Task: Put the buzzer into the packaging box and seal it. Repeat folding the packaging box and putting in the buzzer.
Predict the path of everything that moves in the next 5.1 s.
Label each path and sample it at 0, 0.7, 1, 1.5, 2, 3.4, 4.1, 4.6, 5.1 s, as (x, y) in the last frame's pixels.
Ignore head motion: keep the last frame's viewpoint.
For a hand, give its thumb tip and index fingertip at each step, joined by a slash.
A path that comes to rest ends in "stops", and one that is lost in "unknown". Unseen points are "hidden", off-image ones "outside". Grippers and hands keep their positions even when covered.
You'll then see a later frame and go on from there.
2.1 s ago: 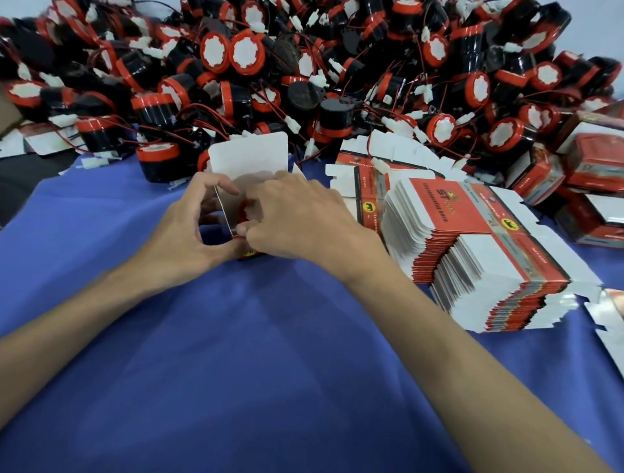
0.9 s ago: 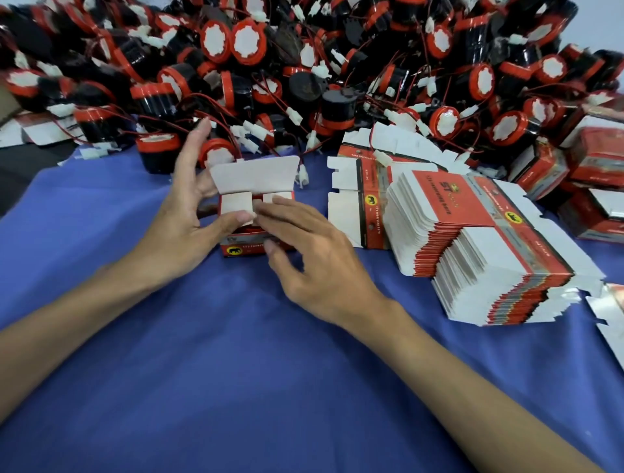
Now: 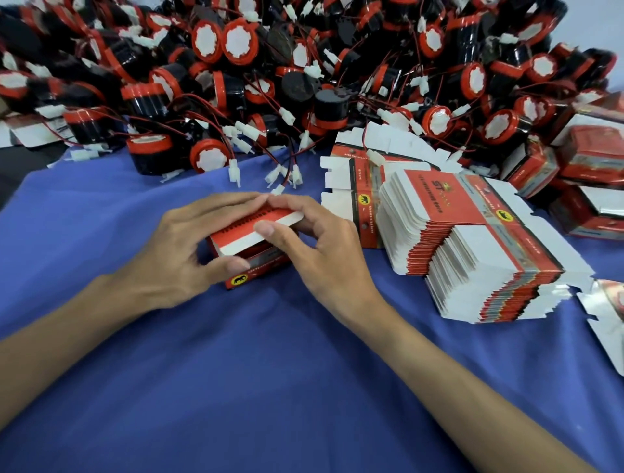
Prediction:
red cardboard packaging box: (255, 246) (256, 238) (253, 236) (251, 235) (250, 232) (237, 222) (190, 200) (154, 203) (154, 203)
red cardboard packaging box: (357, 198) (357, 198) (357, 198) (357, 198) (357, 198) (359, 188) (291, 135) (232, 176) (265, 187)
left hand: (252, 246)/(259, 189) (253, 228)/(268, 192) (245, 219)/(265, 191) (253, 228)/(263, 189) (257, 232)/(264, 189) (236, 221)/(261, 204) (224, 187)/(234, 175) (282, 249)/(228, 151) (260, 229)/(230, 145)
right hand: (257, 222)/(261, 201) (283, 220)/(272, 201) (278, 227)/(273, 208) (281, 225)/(279, 203) (287, 227)/(273, 203) (305, 230)/(326, 180) (314, 200)/(303, 160) (259, 260)/(254, 182) (291, 243)/(295, 160)

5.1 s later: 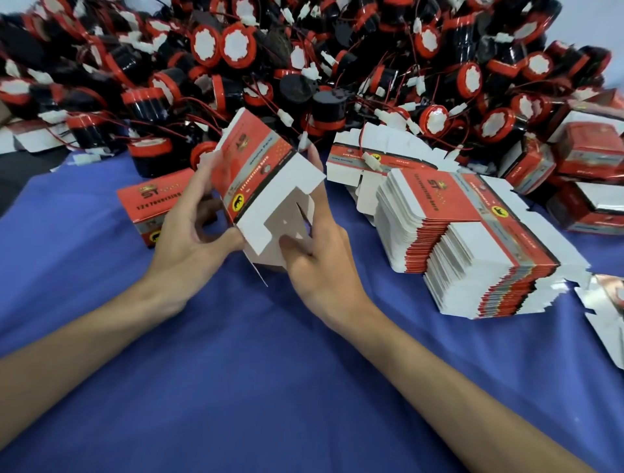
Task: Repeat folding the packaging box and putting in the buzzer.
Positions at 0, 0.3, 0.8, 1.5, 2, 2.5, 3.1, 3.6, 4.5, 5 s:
red cardboard packaging box: (263, 185) (253, 194) (270, 205) (257, 206) (255, 208) (263, 204) (263, 211) (270, 224) (282, 226) (256, 224)
left hand: (260, 228)/(229, 146) (218, 218)/(225, 159) (266, 234)/(250, 162) (211, 196)/(242, 191) (254, 214)/(251, 179) (257, 240)/(258, 178) (230, 225)/(257, 181) (234, 219)/(272, 202) (249, 241)/(280, 199) (261, 216)/(254, 187)
right hand: (291, 242)/(294, 160) (315, 245)/(283, 162) (319, 245)/(289, 179) (318, 243)/(283, 175) (295, 229)/(282, 182) (319, 227)/(283, 191) (292, 221)/(297, 156) (277, 230)/(291, 158) (309, 231)/(290, 171) (279, 227)/(283, 164)

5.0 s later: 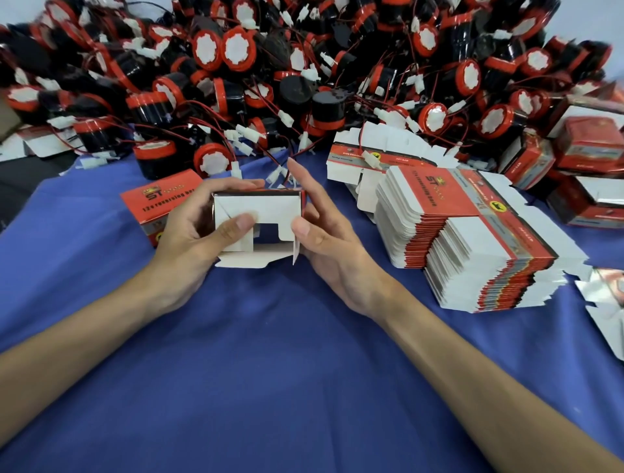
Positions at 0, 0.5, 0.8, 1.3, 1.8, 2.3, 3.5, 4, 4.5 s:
red cardboard packaging box: (257, 222) (263, 221) (271, 225) (266, 220) (261, 216) (269, 219) (267, 217) (274, 226) (273, 222)
left hand: (262, 214)/(255, 187) (254, 219)/(261, 182) (265, 265)/(266, 185) (265, 213)/(250, 171) (244, 225)/(270, 236) (267, 223)/(289, 219) (268, 221)/(253, 179) (257, 215)/(272, 207) (228, 191)/(230, 150)
right hand: (280, 225)/(283, 164) (272, 216)/(282, 174) (281, 215)/(288, 171) (272, 215)/(280, 168) (273, 218)/(297, 195) (279, 215)/(281, 189) (267, 244)/(293, 163) (274, 234)/(308, 153) (247, 263)/(268, 157)

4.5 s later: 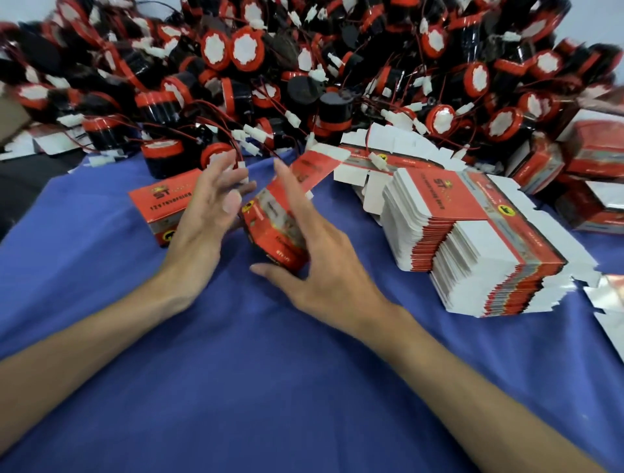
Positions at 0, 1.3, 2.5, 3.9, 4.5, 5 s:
red cardboard packaging box: (280, 222) (271, 230) (227, 184) stops
black and red buzzer: (273, 133) (273, 133) (326, 226) (264, 232) (288, 235) (292, 241)
left hand: (236, 192)/(238, 150) (260, 226)/(227, 156) (244, 212)/(253, 155) (285, 234)/(250, 188) (291, 242)/(276, 199) (274, 232)/(290, 190)
right hand: (253, 264)/(276, 158) (333, 198)/(320, 153) (399, 216)/(378, 199) (261, 268)/(284, 198) (285, 250)/(305, 188) (327, 213)/(313, 204)

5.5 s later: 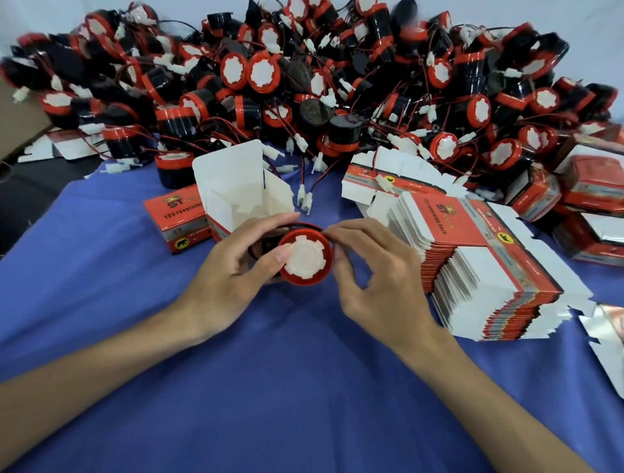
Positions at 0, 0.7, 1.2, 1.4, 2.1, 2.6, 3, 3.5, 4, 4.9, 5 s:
red cardboard packaging box: (244, 203) (244, 203) (268, 231) (273, 236) (276, 237) (288, 238) (288, 236) (287, 237) (284, 238) (290, 237) (290, 238)
black and red buzzer: (303, 256) (300, 253) (257, 157) (257, 179) (277, 221) (291, 225) (292, 227) (288, 229) stops
left hand: (290, 246)/(301, 210) (296, 251)/(283, 224) (258, 219)/(247, 206) (246, 231)/(243, 204) (263, 232)/(258, 199) (266, 235)/(266, 204) (266, 231)/(272, 202) (272, 231)/(266, 228) (260, 232)/(254, 185) (268, 232)/(266, 175) (271, 231)/(257, 169)
right hand: (337, 241)/(330, 228) (284, 274)/(302, 219) (256, 170)/(250, 148) (254, 196)/(261, 153) (272, 222)/(282, 199) (315, 206)/(300, 207) (311, 224)/(305, 214) (319, 229)/(322, 228) (310, 229)/(323, 243) (311, 239)/(309, 200) (314, 237)/(315, 195)

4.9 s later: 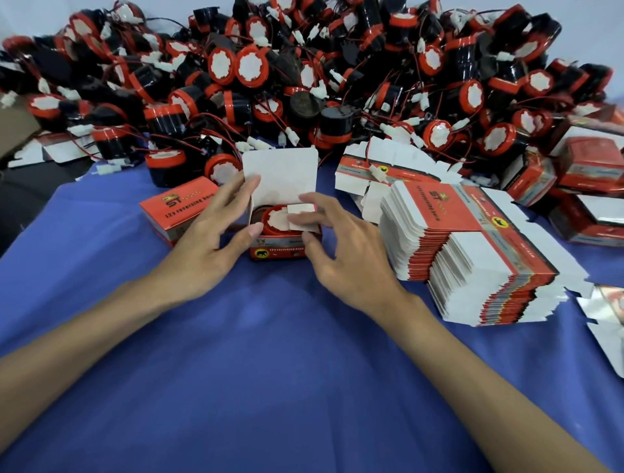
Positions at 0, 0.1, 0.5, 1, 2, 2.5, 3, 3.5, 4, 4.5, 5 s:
red cardboard packaging box: (283, 229) (282, 231) (282, 228) (281, 228) (282, 236) (273, 238) (272, 241) (273, 242) (275, 238) (275, 239) (274, 245)
left hand: (260, 225)/(256, 168) (263, 224)/(247, 163) (254, 219)/(242, 165) (259, 213)/(269, 213) (258, 221)/(253, 234) (273, 234)/(273, 201) (274, 230)/(273, 197) (270, 232)/(267, 196) (273, 243)/(282, 203) (272, 236)/(272, 201) (275, 244)/(287, 208)
right hand: (304, 231)/(300, 192) (307, 229)/(306, 186) (305, 237)/(298, 198) (304, 226)/(332, 154) (310, 196)/(310, 202) (296, 230)/(283, 208) (296, 235)/(287, 213) (289, 234)/(299, 215) (295, 231)/(295, 209) (297, 238)/(299, 200) (298, 237)/(299, 212)

